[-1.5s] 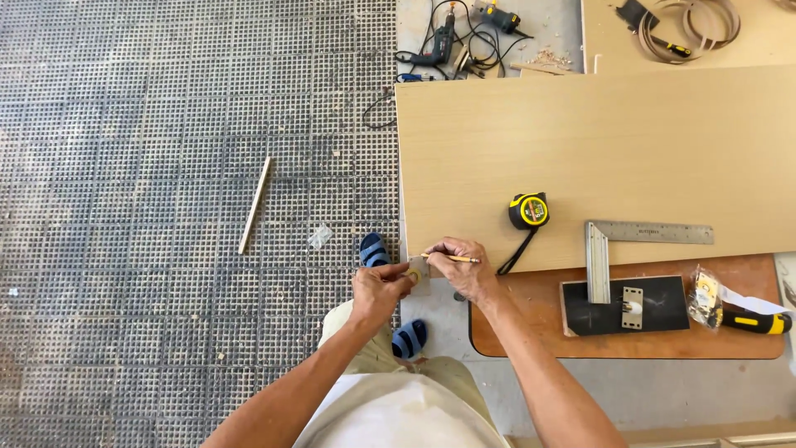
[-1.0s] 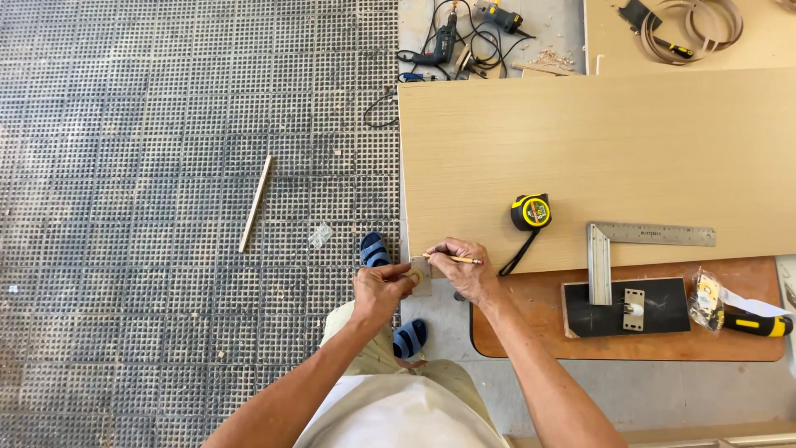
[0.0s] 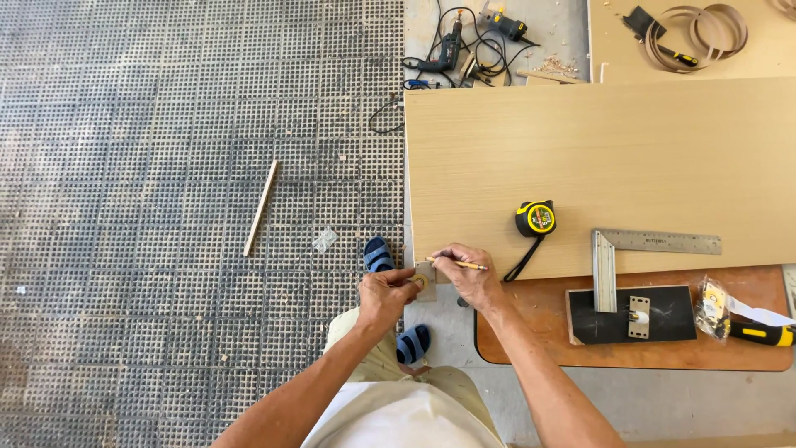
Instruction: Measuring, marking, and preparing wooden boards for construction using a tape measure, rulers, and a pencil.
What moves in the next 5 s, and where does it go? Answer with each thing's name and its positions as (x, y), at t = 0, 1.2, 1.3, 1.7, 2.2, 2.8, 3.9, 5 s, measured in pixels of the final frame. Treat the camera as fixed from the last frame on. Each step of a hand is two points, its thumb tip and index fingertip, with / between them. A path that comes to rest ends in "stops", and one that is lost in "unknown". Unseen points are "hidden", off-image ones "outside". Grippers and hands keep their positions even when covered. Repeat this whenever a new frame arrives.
yellow pencil: (458, 263) (598, 306) (599, 301) (519, 322) (447, 326) (494, 313) (404, 269) (418, 259)
metal try square: (636, 241) (636, 254) (633, 248) (520, 247) (386, 302) (368, 316) (357, 332) (346, 343)
metal plate with brass roller: (424, 283) (543, 212) stops
left hand: (418, 283)/(412, 270) (377, 244)/(374, 232) (375, 263)/(374, 251) (439, 323)/(432, 311) (421, 305)/(427, 310) (416, 309)/(410, 302) stops
right hand: (436, 261)/(432, 260) (590, 292)/(616, 282) (591, 292)/(617, 286) (512, 310)/(523, 280) (452, 326)/(434, 303) (473, 317)/(470, 295) (390, 283)/(395, 291) (402, 267)/(406, 271)

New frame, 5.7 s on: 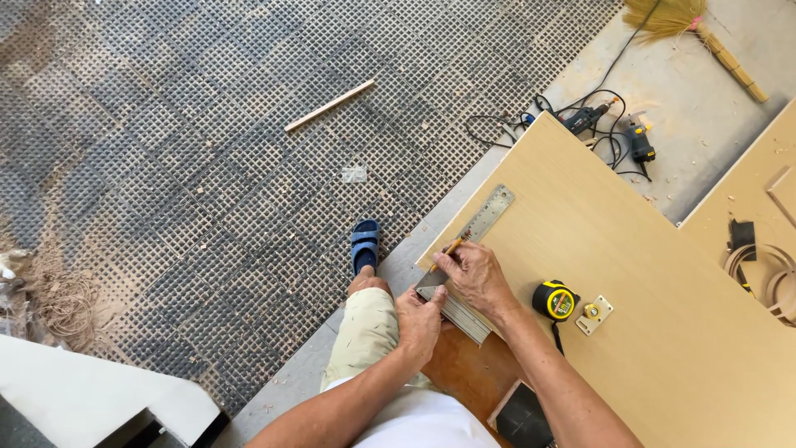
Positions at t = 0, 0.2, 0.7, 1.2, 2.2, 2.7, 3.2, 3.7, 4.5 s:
yellow pencil: (453, 248) (458, 245) (469, 231) (486, 223) (632, 371) (584, 335) (571, 235) (513, 280) (533, 260)
yellow and black tape measure: (555, 301) (555, 301) (555, 301) (555, 301) (555, 301) (555, 301) (538, 235) (479, 301) (513, 280)
metal try square: (458, 249) (458, 247) (455, 255) (458, 254) (680, 351) (669, 319) (664, 343) stops
left hand: (444, 286)/(441, 282) (445, 285)/(443, 282) (444, 287)/(444, 284) (446, 287)/(444, 283) (794, 233)/outside outside outside (469, 281)/(476, 277) (450, 223)/(447, 218)
right hand: (438, 255)/(446, 262) (440, 253)/(443, 262) (450, 241)/(455, 253) (462, 235)/(464, 248) (603, 356)/(636, 355) (579, 317)/(609, 315) (525, 233)/(567, 229) (479, 289)/(494, 276) (501, 268)/(506, 274)

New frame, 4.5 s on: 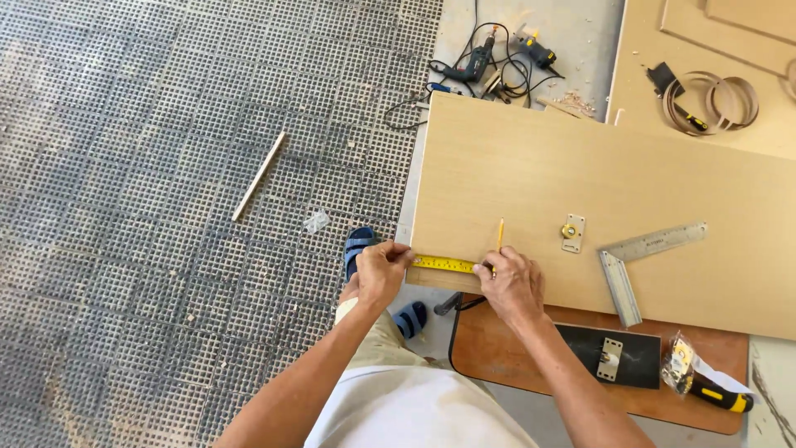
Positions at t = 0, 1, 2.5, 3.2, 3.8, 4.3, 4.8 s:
yellow pencil: (499, 245) (493, 245) (485, 261) (478, 237) (464, 271) stops
yellow and black tape measure: (493, 270) (489, 272) (482, 283) (487, 288) (480, 290) stops
left hand: (411, 252)/(407, 247) (412, 255)/(405, 245) (445, 282)/(455, 293) (449, 279)/(465, 287) (458, 276)/(472, 292) stops
right hand: (476, 268)/(484, 270) (475, 270)/(481, 270) (464, 280)/(476, 279) (481, 244)/(472, 235) (454, 274)/(447, 267) stops

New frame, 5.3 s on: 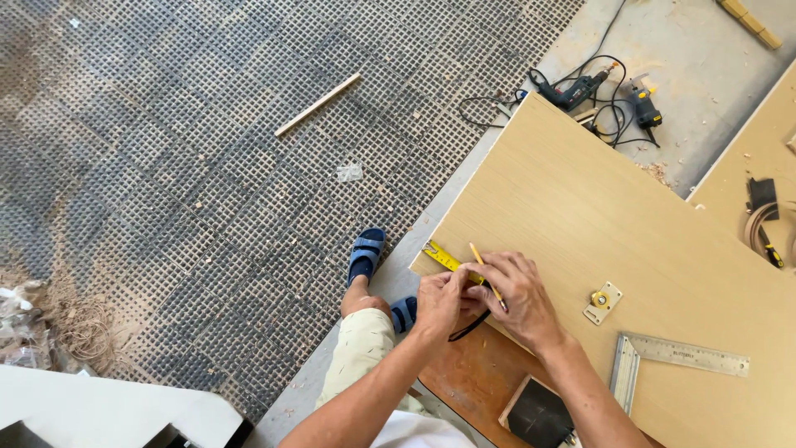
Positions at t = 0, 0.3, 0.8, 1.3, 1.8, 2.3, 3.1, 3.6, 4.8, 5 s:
yellow pencil: (488, 276) (475, 277) (514, 297) (496, 290) (623, 346) (740, 399) (674, 360) (593, 315) (508, 271) (493, 262)
yellow and black tape measure: (484, 283) (495, 275) (520, 306) (507, 305) (695, 388) (695, 402) (696, 424) stops
metal try square: (664, 351) (664, 351) (664, 351) (664, 351) (664, 351) (664, 351) (560, 305) (517, 294) (488, 282) (490, 281)
left hand: (461, 265)/(472, 283) (439, 252)/(424, 244) (444, 253)/(425, 244) (460, 252)/(461, 234) (491, 294)/(496, 267) (438, 285)/(440, 259) (475, 244)/(472, 210) (441, 251)/(435, 238) (436, 245)/(431, 240) (435, 246)/(432, 239)
right hand: (474, 287)/(470, 262) (476, 292)/(464, 270) (508, 310)/(501, 280) (475, 299)/(487, 276) (667, 357)/(691, 369) (691, 380)/(706, 382) (612, 367)/(608, 346) (526, 325)/(577, 311) (495, 253)/(488, 242) (474, 248)/(465, 245)

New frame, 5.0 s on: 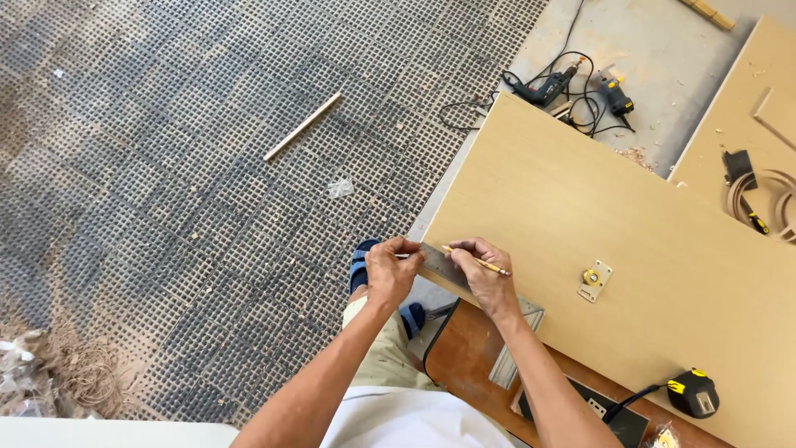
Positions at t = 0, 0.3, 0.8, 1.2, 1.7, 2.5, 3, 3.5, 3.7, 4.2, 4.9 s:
yellow pencil: (478, 261) (470, 259) (468, 260) (468, 260) (490, 266) (509, 417) (477, 333) (497, 320) (501, 291) (487, 247) (465, 222)
metal try square: (479, 280) (479, 279) (478, 279) (478, 280) (475, 283) (427, 314) (475, 258) (444, 255) stops
left hand: (421, 252)/(417, 246) (421, 252)/(417, 246) (420, 253)/(416, 246) (419, 253)/(417, 247) (418, 254)/(412, 248) (482, 369)/(447, 336) (462, 302)/(457, 296) (434, 288)/(428, 291) (436, 287)/(433, 288) (436, 282)/(438, 285) (451, 285)/(439, 282)
right hand: (457, 250)/(449, 249) (448, 252)/(444, 250) (446, 252)/(442, 250) (446, 251)/(441, 250) (469, 254)/(468, 247) (488, 406)/(507, 399) (483, 323)/(476, 310) (474, 297)/(470, 280) (478, 273)/(480, 259) (463, 247)/(457, 242) (442, 235)/(446, 241)

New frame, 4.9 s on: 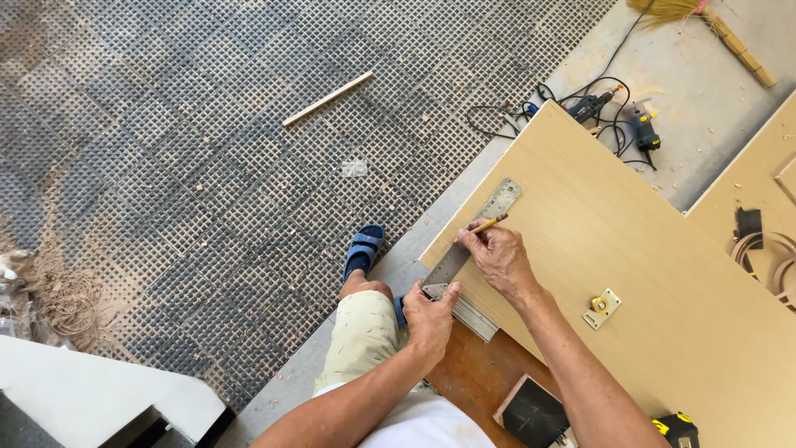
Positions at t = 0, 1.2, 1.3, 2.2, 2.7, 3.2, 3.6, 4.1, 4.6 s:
yellow pencil: (488, 225) (475, 236) (496, 225) (511, 294) (521, 341) (508, 299) (508, 300) (509, 299) (675, 382)
yellow and black tape measure: (677, 432) (677, 432) (677, 432) (641, 381) (506, 349) (514, 300) (516, 298) (522, 300) (657, 388)
metal try square: (459, 253) (463, 252) (466, 252) (579, 239) stops
left hand: (457, 285)/(445, 280) (460, 283)/(445, 280) (461, 284)/(446, 281) (554, 311)/(526, 279) (494, 338)/(504, 320) (435, 237)/(429, 234) (445, 238)/(438, 235) (446, 226)/(444, 223) (359, 248)/(357, 237)
right hand: (462, 233)/(464, 240) (456, 244)/(460, 249) (466, 236)/(466, 243) (612, 374)/(635, 366) (509, 332)/(505, 304) (492, 288)/(501, 291) (497, 290)/(507, 283) (499, 288)/(506, 281) (626, 367)/(671, 373)

